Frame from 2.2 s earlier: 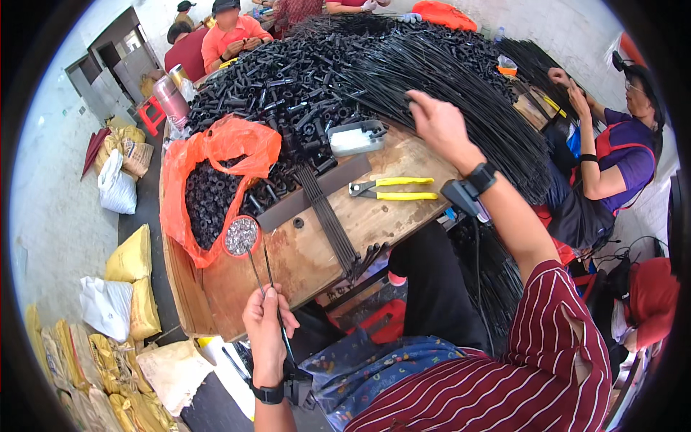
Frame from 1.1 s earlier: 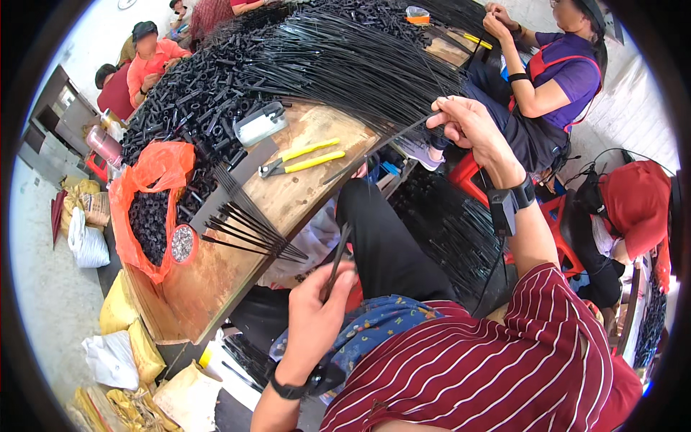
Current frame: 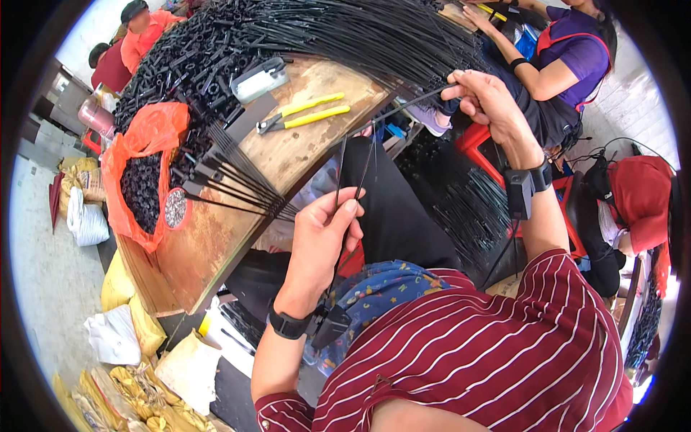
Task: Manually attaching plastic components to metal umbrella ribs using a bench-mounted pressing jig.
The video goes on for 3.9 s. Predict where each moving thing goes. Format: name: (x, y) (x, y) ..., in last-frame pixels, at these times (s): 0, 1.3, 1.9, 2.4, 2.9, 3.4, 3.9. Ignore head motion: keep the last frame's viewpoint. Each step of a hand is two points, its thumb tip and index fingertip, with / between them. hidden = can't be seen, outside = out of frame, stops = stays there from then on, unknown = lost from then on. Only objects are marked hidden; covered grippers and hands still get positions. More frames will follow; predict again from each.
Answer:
black hinged umbrella rib: (423, 97) (415, 98) (417, 98) (414, 95) (404, 96) stops
left hand: (355, 203)/(362, 194) (348, 209)/(355, 192) (349, 210)/(353, 196) (348, 210)/(354, 197) (348, 212)/(351, 198) (349, 212)/(347, 197) (342, 207)/(348, 199)
right hand: (456, 71)/(450, 82) (452, 73)/(443, 81) (447, 72)/(442, 82) (446, 68)/(440, 78) (441, 69)/(432, 78) stops

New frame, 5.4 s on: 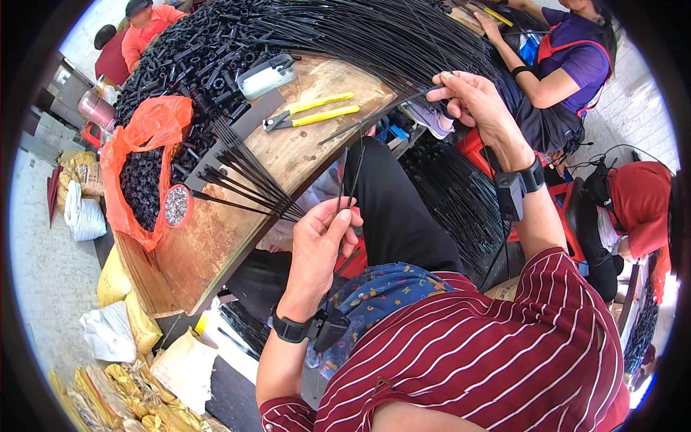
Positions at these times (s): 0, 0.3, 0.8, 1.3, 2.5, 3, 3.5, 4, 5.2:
black hinged umbrella rib: (342, 238) (341, 238) (338, 242) (331, 242) (334, 238) (100, 404) (240, 260) (266, 203) hidden
black hinged umbrella rib: (410, 97) (410, 95) (391, 22) (320, 5) hidden hidden hidden hidden hidden
bundle of black umbrella ribs: (255, 175) (255, 175) (255, 175) (255, 175) (255, 175) (255, 175) (255, 175) (269, 184) (256, 171)
left hand: (349, 211)/(354, 202) (347, 214)/(353, 207) (346, 214)/(352, 205) (336, 219)/(344, 210) (311, 285)/(300, 272) unknown
right hand: (444, 75)/(435, 84) (442, 76)/(433, 83) (423, 22)/(411, 18) outside (382, 136)/(372, 149) (117, 12)/(111, 56) (204, 124)/(206, 132) (218, 137)/(227, 138) (275, 71)/(276, 72)

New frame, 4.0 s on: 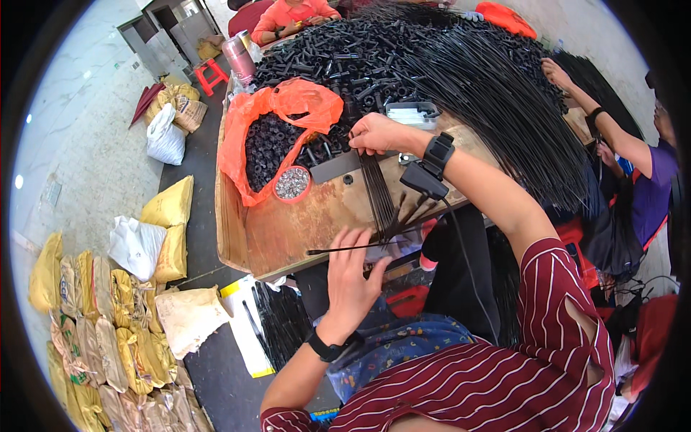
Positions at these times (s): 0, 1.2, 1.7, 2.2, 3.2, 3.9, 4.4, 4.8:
bundle of black umbrella ribs: (382, 207) (375, 191) (376, 200) (376, 193) (378, 201) stops
short metal wire: hidden hidden (384, 106) (379, 133) (375, 133) (371, 135) stops
left hand: (383, 258)/(367, 232) (401, 245)/(392, 193) (403, 249)/(389, 198) (401, 250)/(390, 196) (401, 250)/(381, 195) stops
right hand: (352, 145)/(358, 151) (415, 113)/(414, 113) (404, 110)/(399, 110) (398, 133)/(393, 133) (396, 135)/(390, 134) (392, 136)/(384, 135) stops

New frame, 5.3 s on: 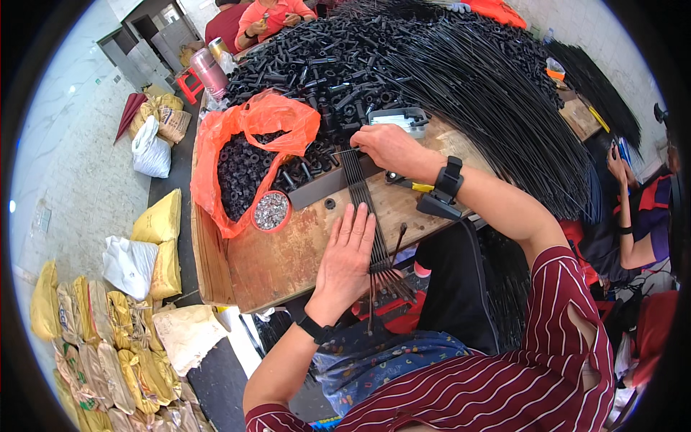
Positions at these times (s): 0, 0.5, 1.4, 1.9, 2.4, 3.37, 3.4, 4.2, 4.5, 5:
bundle of black umbrella ribs: (367, 221) (369, 220) (365, 226) (362, 224) (362, 223) (371, 246) (375, 247) (364, 220) stops
short metal wire: hidden hidden hidden hidden hidden (586, 125) (577, 143) hidden hidden hidden
left hand: (396, 273)/(369, 215) (398, 271)/(380, 218) (386, 273)/(370, 226) (375, 267)/(366, 220) (380, 269)/(366, 222) (391, 269)/(379, 216) (391, 270)/(377, 218) (259, 283)/(227, 237) (256, 292)/(228, 251) (283, 289)/(254, 251)
right hand: (366, 149)/(359, 147) (383, 120)/(378, 121) (377, 123)/(380, 120) (379, 159)/(383, 157) (374, 187)/(375, 180) (554, 221)/(610, 190) (547, 223)/(599, 196) (457, 194)/(450, 183) (427, 201)/(421, 190) (414, 208)/(409, 198)

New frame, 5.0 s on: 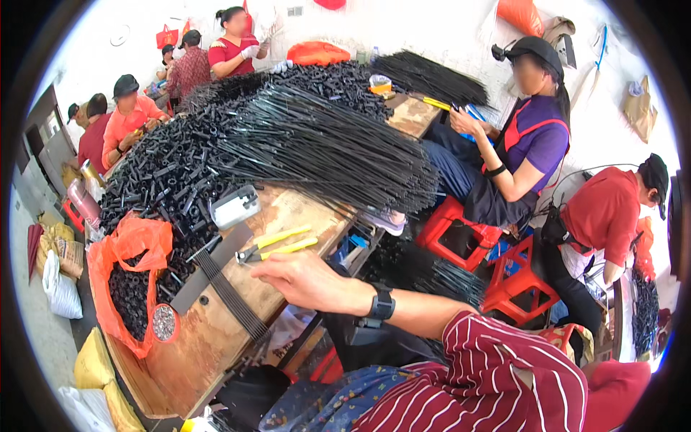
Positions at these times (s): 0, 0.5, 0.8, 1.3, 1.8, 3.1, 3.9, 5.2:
left hand: (198, 388)/(161, 363) (194, 373)/(150, 353) (206, 415)/(160, 396) (225, 391)/(176, 370) (227, 401)/(176, 380) (293, 343)/(252, 303) stops
right hand: (267, 279)/(259, 273) (271, 294)/(259, 288) (279, 282)/(268, 275) (278, 288)/(265, 277) (275, 267)/(270, 261) (224, 235)/(220, 238) (223, 236)/(220, 240) (216, 240)/(214, 241)

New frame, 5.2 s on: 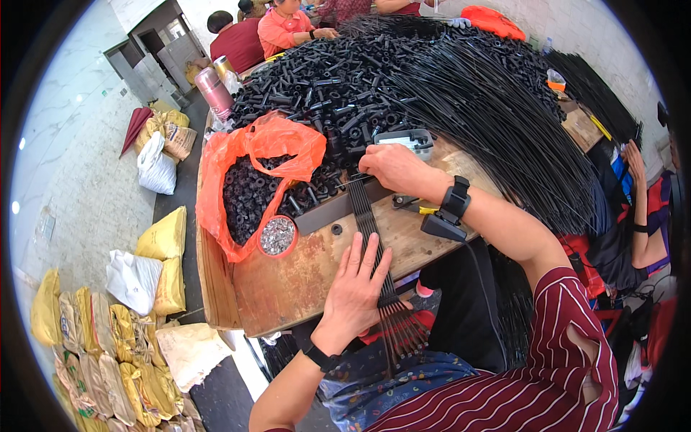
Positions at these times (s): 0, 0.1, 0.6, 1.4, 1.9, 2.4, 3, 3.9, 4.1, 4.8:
bundle of black umbrella ribs: (374, 251) (373, 251) (373, 251) (374, 252) (368, 242) (370, 240) (375, 256) (371, 265) (370, 264) (378, 261)
short metal wire: hidden hidden hidden hidden hidden hidden (410, 171) (392, 217) (388, 215) (398, 208)
right hand: (370, 170)/(366, 170) (369, 170)/(364, 169) (368, 171)/(356, 167) (371, 171)/(362, 170) (386, 147)/(380, 147) (395, 137)/(400, 140) (431, 169)/(425, 162) (426, 214)/(418, 206) (433, 215)/(419, 208) (448, 207)/(429, 196)

